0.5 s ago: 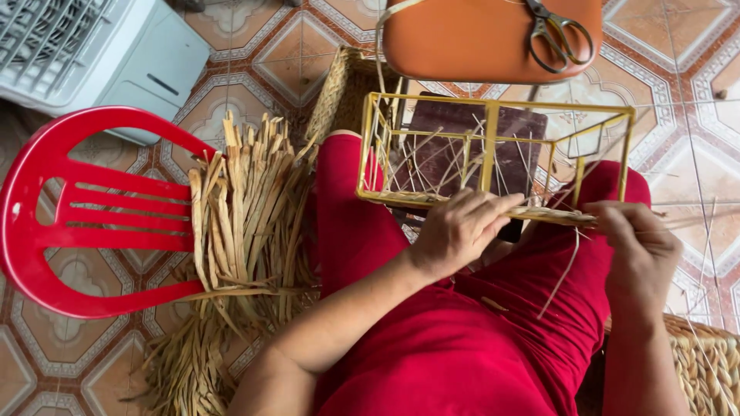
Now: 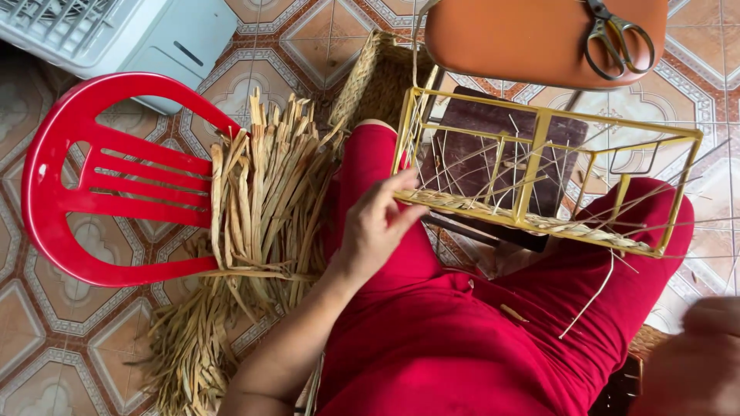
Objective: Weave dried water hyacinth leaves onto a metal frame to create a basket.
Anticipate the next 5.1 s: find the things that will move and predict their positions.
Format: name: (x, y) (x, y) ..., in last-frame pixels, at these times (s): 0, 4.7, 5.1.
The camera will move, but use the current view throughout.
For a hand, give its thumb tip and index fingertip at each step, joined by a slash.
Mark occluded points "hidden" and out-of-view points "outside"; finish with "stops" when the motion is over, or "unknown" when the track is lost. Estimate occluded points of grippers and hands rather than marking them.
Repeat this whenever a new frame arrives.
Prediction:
yellow metal basket frame: (541, 173) (519, 183) (519, 183)
dark-handled scissors: (606, 25) (483, 308) (393, 276)
right hand: (697, 316)/(674, 315) (517, 305)/(494, 254) (425, 302)/(402, 241)

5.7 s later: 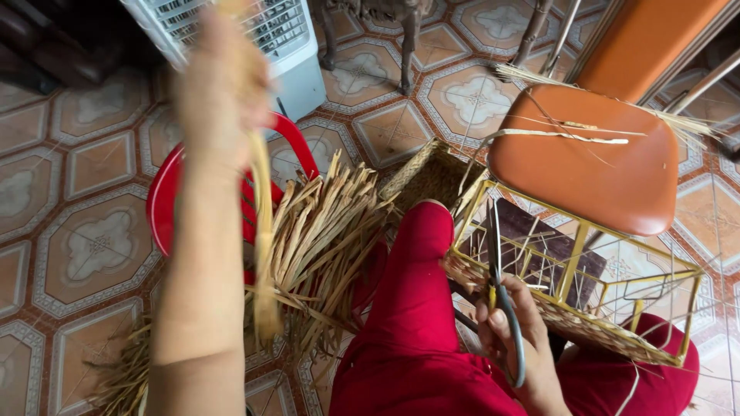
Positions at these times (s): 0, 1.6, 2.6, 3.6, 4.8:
dark-handled scissors: (498, 289) hidden (631, 175) stops
wide dried water hyacinth leaf: (261, 185) (443, 205) (550, 246) (557, 321) (551, 325)
left hand: (220, 34)/(256, 37) (431, 208)/(442, 208) (531, 251)/(543, 244) (594, 334)/(588, 320) (584, 328)/(581, 313)
right hand: (497, 312)/(491, 281) outside (730, 300)/(724, 284) (592, 329)/(605, 320) (603, 325)/(609, 320)

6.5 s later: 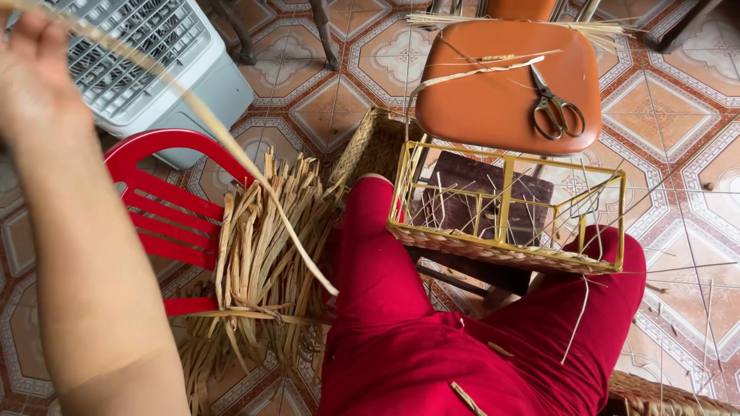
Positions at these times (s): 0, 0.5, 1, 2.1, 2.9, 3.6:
dark-handled scissors: (548, 99) (548, 99) (548, 99) (538, 103) (696, 144) (525, 281)
wide dried water hyacinth leaf: hidden hidden hidden (447, 151) (552, 231) (501, 237)
thin dried water hyacinth strip: (202, 113) (339, 87) (457, 63) (478, 81) stops

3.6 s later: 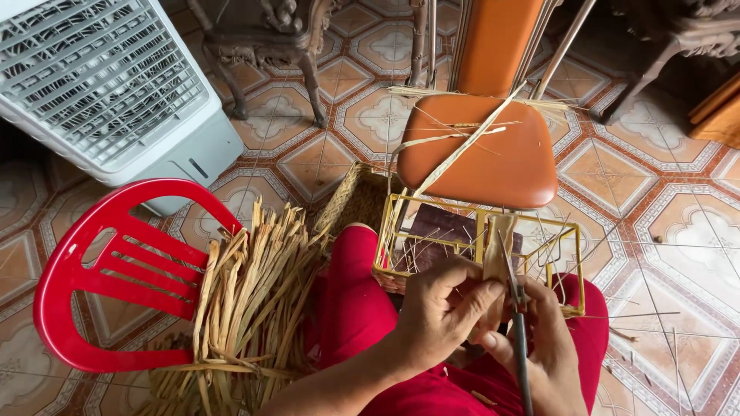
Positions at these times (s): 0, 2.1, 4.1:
dark-handled scissors: (518, 310) (605, 323) (619, 393)
wide dried water hyacinth leaf: (495, 272) (475, 301) hidden
left hand: (496, 288)/(490, 292) (455, 303)/(459, 301) unknown
right hand: (483, 335)/(514, 282) (640, 409)/(598, 309) (605, 389)/(620, 382)

